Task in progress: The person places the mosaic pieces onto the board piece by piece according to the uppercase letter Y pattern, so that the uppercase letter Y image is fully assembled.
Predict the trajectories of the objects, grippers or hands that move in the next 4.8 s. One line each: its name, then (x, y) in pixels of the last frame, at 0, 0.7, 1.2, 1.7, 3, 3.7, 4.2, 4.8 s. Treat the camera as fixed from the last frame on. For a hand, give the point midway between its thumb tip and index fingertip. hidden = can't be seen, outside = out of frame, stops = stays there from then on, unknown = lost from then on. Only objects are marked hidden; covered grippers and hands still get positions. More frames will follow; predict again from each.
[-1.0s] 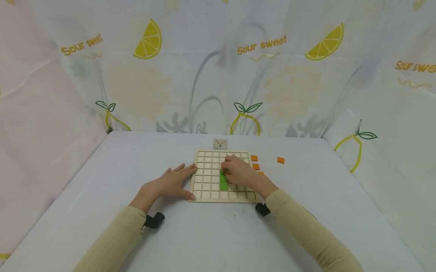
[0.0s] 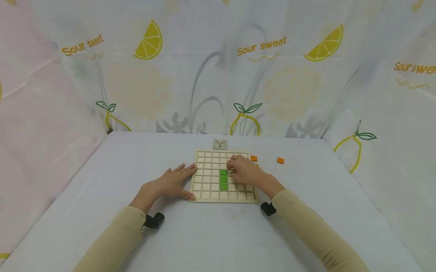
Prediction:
orange square mosaic tile: (258, 166) (258, 166) (258, 166) (258, 166) (256, 167) (254, 165) (249, 165) (243, 164)
right hand: (226, 172) (238, 170) (246, 169) (253, 171) (253, 171) (251, 169) (246, 168) (239, 166)

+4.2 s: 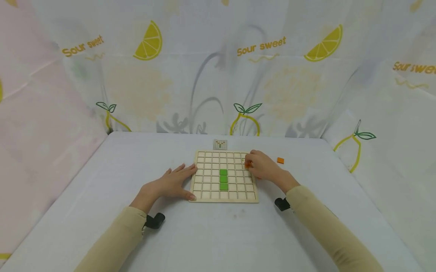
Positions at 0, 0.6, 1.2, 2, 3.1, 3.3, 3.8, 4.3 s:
orange square mosaic tile: (249, 165) (243, 164) (235, 164) (226, 162) (215, 160) (214, 160) (212, 159) (209, 159)
right hand: (246, 168) (239, 166) (231, 166) (222, 165) (212, 162) (210, 162) (208, 162) (205, 161)

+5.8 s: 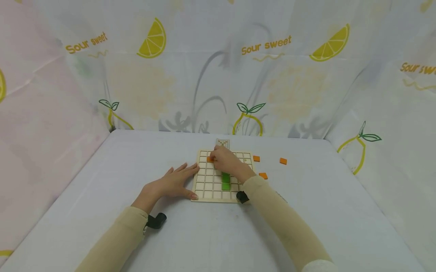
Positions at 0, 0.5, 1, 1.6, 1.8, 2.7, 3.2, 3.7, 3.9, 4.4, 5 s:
right hand: (208, 161) (211, 162) (214, 163) (220, 165) (222, 164) (238, 162) (248, 161) (252, 161) stops

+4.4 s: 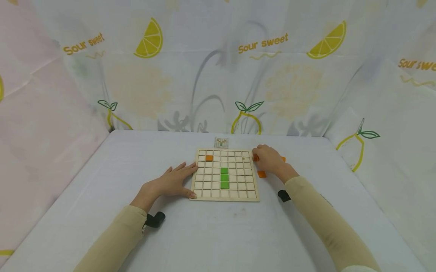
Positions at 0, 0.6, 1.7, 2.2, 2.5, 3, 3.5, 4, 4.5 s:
orange square mosaic tile: (256, 157) (256, 157) (246, 158) (242, 159) (239, 159) (232, 161) (228, 162) (222, 163) (219, 164)
right hand: (253, 161) (253, 161) (243, 161) (238, 163) (234, 163) (229, 165) (225, 165) (219, 166) (216, 168)

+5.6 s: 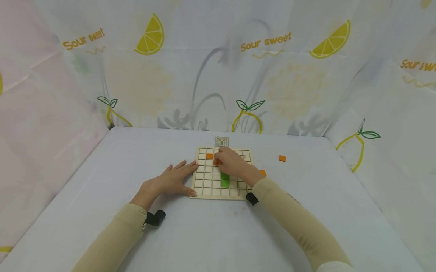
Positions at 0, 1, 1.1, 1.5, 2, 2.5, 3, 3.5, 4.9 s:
right hand: (214, 164) (221, 165) (222, 165) (227, 164) (235, 166) (243, 167) (250, 169) (253, 170) (259, 177)

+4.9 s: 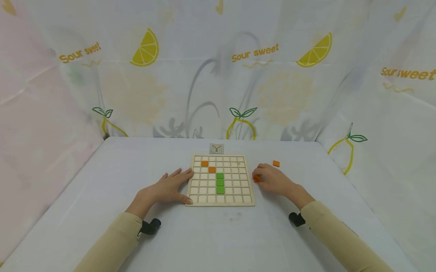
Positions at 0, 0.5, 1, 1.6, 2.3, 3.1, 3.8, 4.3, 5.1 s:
orange square mosaic tile: (258, 178) (258, 179) (257, 178) (255, 175) (253, 173) (246, 171) (241, 171) (237, 170) (232, 170)
right hand: (254, 182) (254, 182) (254, 182) (252, 179) (249, 176) (243, 174) (237, 175) (233, 174) (228, 173)

